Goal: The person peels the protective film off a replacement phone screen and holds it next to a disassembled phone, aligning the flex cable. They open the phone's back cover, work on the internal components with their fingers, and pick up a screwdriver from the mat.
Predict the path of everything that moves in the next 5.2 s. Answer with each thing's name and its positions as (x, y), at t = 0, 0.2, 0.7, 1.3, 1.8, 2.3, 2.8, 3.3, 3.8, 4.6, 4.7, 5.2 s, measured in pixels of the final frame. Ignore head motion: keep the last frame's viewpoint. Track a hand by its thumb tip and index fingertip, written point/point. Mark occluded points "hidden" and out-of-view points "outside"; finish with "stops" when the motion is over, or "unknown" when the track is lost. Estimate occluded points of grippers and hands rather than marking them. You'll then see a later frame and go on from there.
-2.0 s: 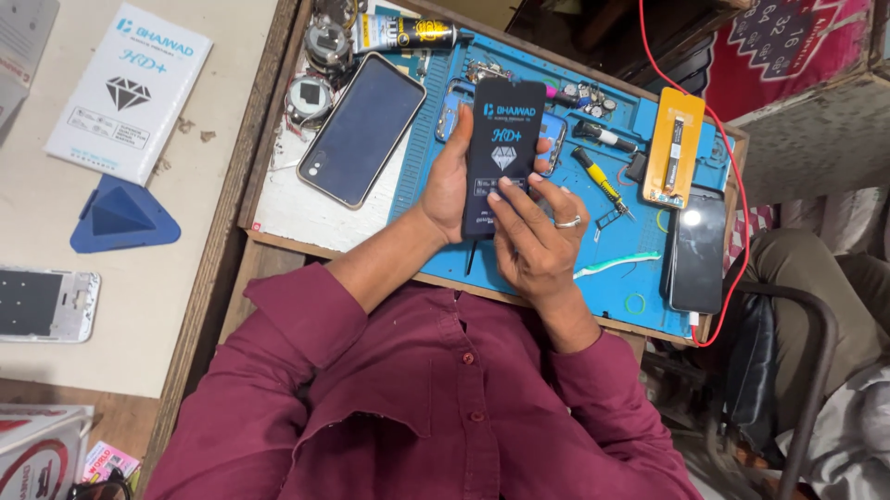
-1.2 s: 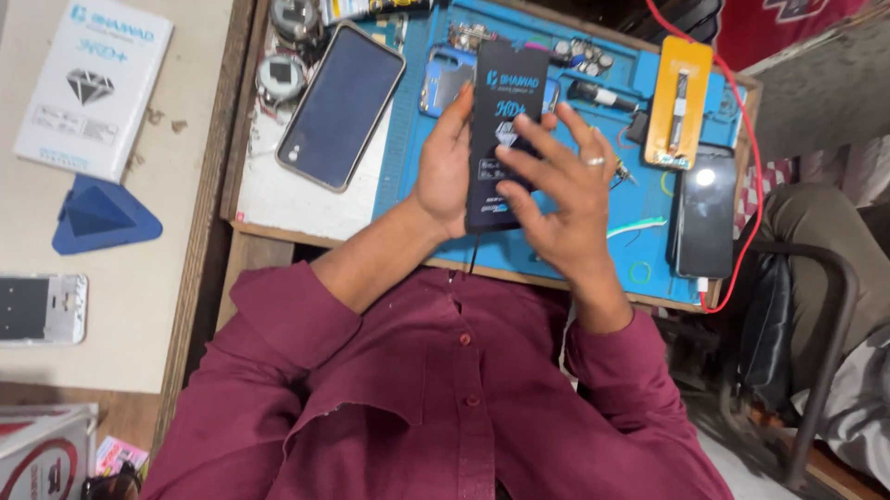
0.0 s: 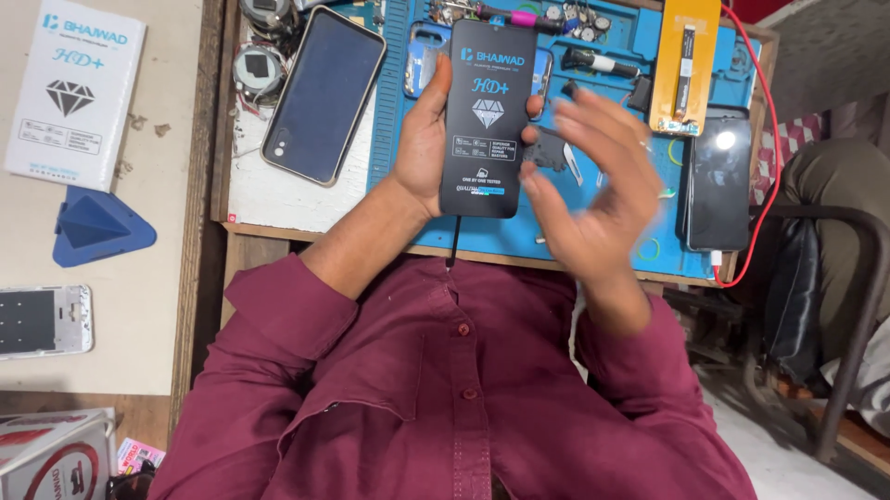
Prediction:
black phone screen with printed film: (487, 118) (485, 106) (435, 77) (395, 52) (398, 58) (393, 63) (373, 56) (269, 14) (249, 18) (332, 50) (370, 59) (404, 64)
black plastic motherboard cover: (547, 147) (547, 147) (547, 147) (551, 147) (522, 76) (503, 69) stops
green and white toothbrush: (598, 202) (598, 202) (598, 202) (598, 202) (598, 202) (598, 202) (598, 202) (598, 202) (598, 202) (598, 202) (598, 202) (629, 183)
left hand: (438, 53)/(524, 78) (429, 53)/(517, 72) (374, 29)/(454, 44) (322, 10)/(411, 3) (324, 16)/(410, 2) (322, 23)/(408, 18) (300, 29)/(381, 22) outside outside (256, 17)/(337, 18) (290, 21)/(370, 26) (339, 25)/(420, 28)
right hand: (526, 185)/(555, 143) (600, 466)/(604, 487) (503, 317)/(498, 304) (552, 166)/(563, 127) (531, 77)/(532, 47) (612, 157)/(621, 139) (620, 183)/(627, 173) (610, 177)/(619, 170) (604, 182)/(612, 174) (620, 183)/(620, 170) (617, 191)/(613, 177) (603, 211)/(606, 197)

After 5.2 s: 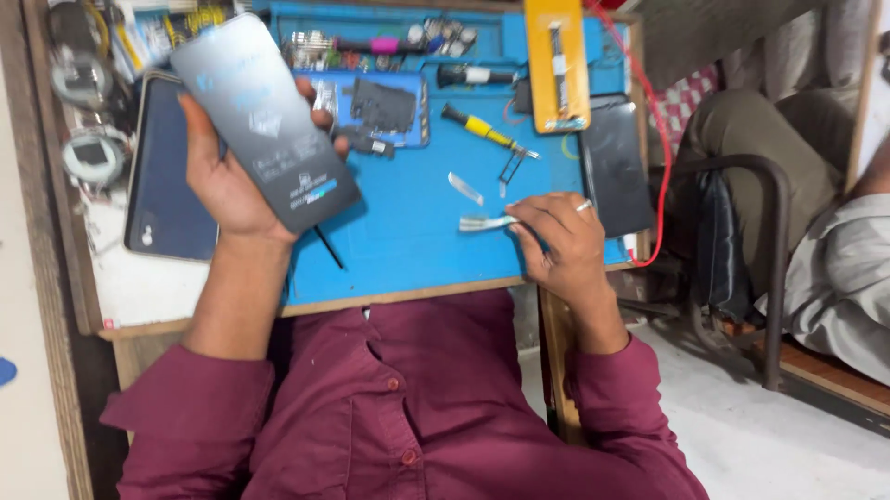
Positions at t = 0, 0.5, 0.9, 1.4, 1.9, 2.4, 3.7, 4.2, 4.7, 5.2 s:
green and white toothbrush: (509, 221) (539, 149) (557, 182) stops
yellow and black screwdriver: (484, 131) (484, 131) (484, 131) (484, 131) (484, 131) (484, 131) (472, 132) (510, 122) stops
small black SIM tray: (510, 168) (510, 168) (510, 168) (510, 168) (510, 168) (456, 161) hidden (535, 163) hidden hidden
left hand: (178, 98)/(271, 85) (185, 101)/(275, 64) (183, 102)/(272, 66) (178, 102)/(272, 68) (173, 110)/(273, 87) (178, 106)/(271, 77) (166, 111)/(263, 76) (165, 112)/(264, 88) (169, 114)/(266, 90) (179, 99)/(265, 61)
right hand: (514, 224)/(512, 212) (540, 172)/(544, 161) (493, 199)/(509, 177) (476, 197)/(459, 163) (506, 192)/(502, 178) (479, 158)/(462, 143) (501, 154)/(507, 137) (518, 149)/(535, 149) (495, 200)/(496, 188) (490, 194)/(499, 183)

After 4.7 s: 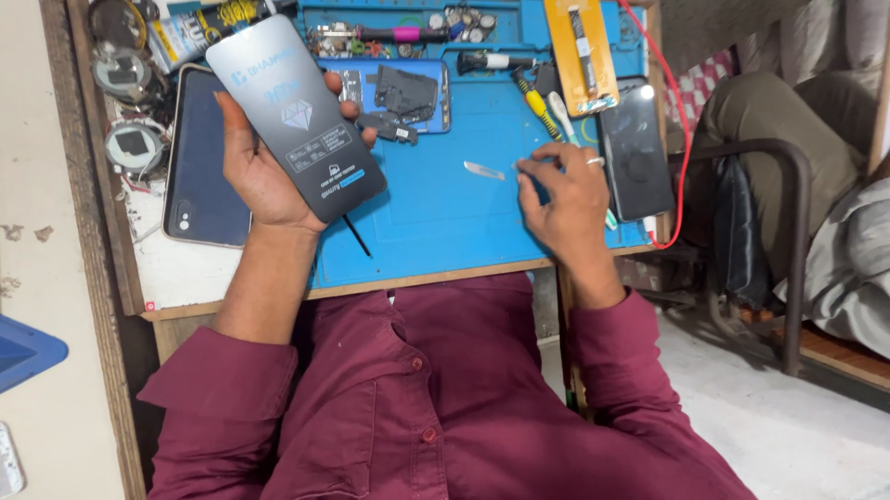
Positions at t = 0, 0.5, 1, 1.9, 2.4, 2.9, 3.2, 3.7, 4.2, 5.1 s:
black phone screen with printed film: (296, 119) (305, 119) (310, 115) (313, 112) (312, 112) (315, 113) (323, 112) (326, 109) (317, 104) (328, 102)
left hand: (215, 97)/(304, 72) (222, 83)/(302, 45) (226, 77)/(308, 45) (226, 78)/(308, 41) (227, 77)/(309, 42) (228, 79)/(316, 46) (238, 79)/(329, 47) (242, 79)/(333, 46) (244, 81)/(324, 53) (250, 71)/(328, 46)
right hand: (522, 179)/(523, 168) (515, 175)/(524, 164) (517, 171)/(525, 161) (514, 157)/(520, 144) (486, 167)/(492, 160) (486, 170)/(490, 162) (484, 169)/(490, 160) (485, 170)/(491, 163) (477, 177)/(479, 166) (388, 194)/(351, 186)

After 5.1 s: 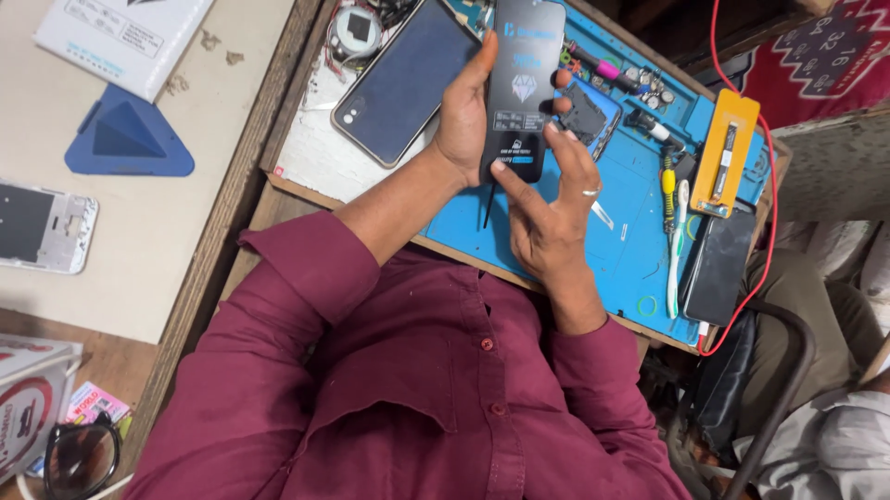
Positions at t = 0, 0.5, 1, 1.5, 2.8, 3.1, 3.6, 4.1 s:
black phone screen with printed film: (521, 92) (540, 113) (542, 123) (530, 124) (519, 124) (517, 123) (505, 114) (508, 112)
left hand: (479, 31)/(553, 48) (504, 47)/(587, 77) (502, 56)/(587, 84) (492, 57)/(578, 98) (489, 46)/(569, 83) (485, 46)/(563, 85) (473, 37)/(546, 61) (473, 41)/(547, 72)
right hand: (512, 193)/(494, 169) (524, 165)/(518, 137) (524, 167)/(639, 85) (523, 160)/(561, 98) (516, 151)/(549, 94) (511, 150)/(548, 92) (578, 206)/(612, 165) (607, 217)/(623, 205)

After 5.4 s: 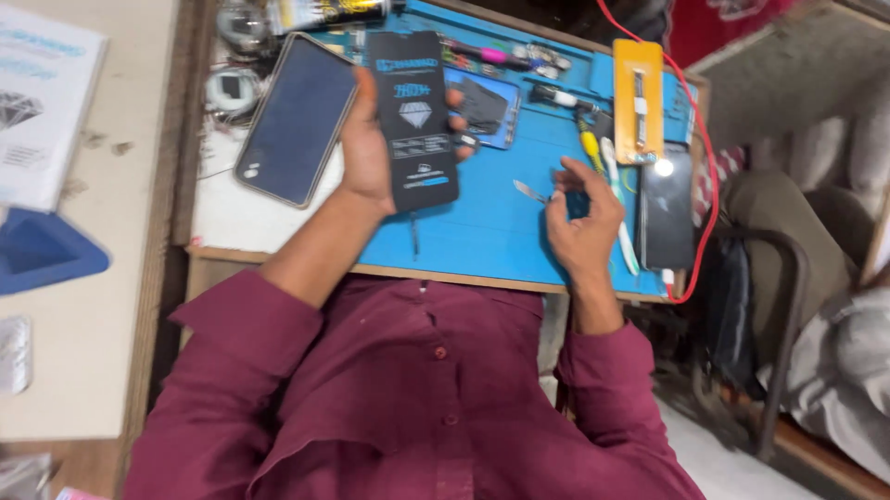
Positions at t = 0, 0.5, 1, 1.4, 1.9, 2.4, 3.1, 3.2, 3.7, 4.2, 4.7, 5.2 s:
black phone screen with printed film: (413, 121) (399, 113) (398, 112) (396, 112) (396, 112) (395, 112) (396, 112) (397, 112) (396, 113) (395, 115) (382, 111) (381, 112)
silver scalpel blade: (530, 192) (526, 191) (523, 194) (594, 165) (601, 155) (553, 125) (551, 118) (551, 117) (548, 120) (556, 122) stops
left hand: (356, 69)/(441, 72) (339, 64)/(422, 63) (336, 66)/(421, 66) (335, 63)/(420, 66) (332, 65)/(418, 68) (331, 64)/(418, 64) (333, 65)/(419, 64) (334, 65)/(418, 63) (334, 65)/(419, 62) (328, 64)/(415, 62) (318, 68)/(401, 67) (317, 68)/(399, 68)
right hand: (557, 194)/(565, 165) (536, 209)/(534, 176) (534, 207)/(536, 195) (582, 186)/(583, 189) (596, 162)/(600, 164) (561, 133)/(566, 129) (561, 124)/(565, 122) (561, 126)/(563, 121) (561, 132)/(557, 125) (674, 288)/(688, 314) (504, 285)/(535, 320) (531, 195)/(546, 211)

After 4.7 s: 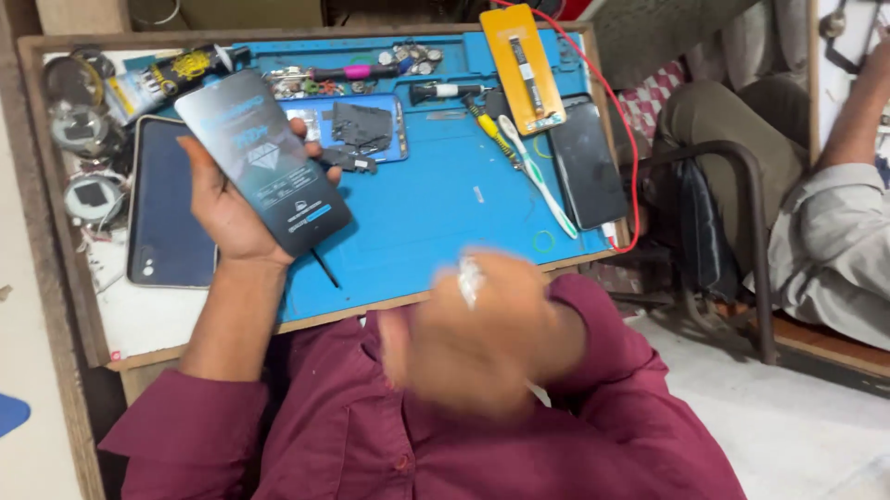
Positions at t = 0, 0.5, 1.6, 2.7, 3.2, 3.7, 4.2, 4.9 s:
black phone screen with printed film: (263, 161) (261, 163) (248, 169) (240, 162) (272, 160) (274, 158) (273, 157) (266, 163)
left hand: (176, 142)/(265, 112) (174, 143)/(262, 114) (177, 154)/(250, 136) (157, 139)/(235, 112) (186, 129)/(265, 95) (187, 127)/(268, 91) (186, 129)/(267, 93) (179, 137)/(268, 106)
right hand: (407, 311)/(445, 337) (446, 193)/(465, 203) (422, 200)/(421, 190) (414, 205)/(421, 201) (425, 199)/(431, 194) (424, 198)/(431, 191) (425, 199)/(432, 190) (495, 125)/(516, 92)

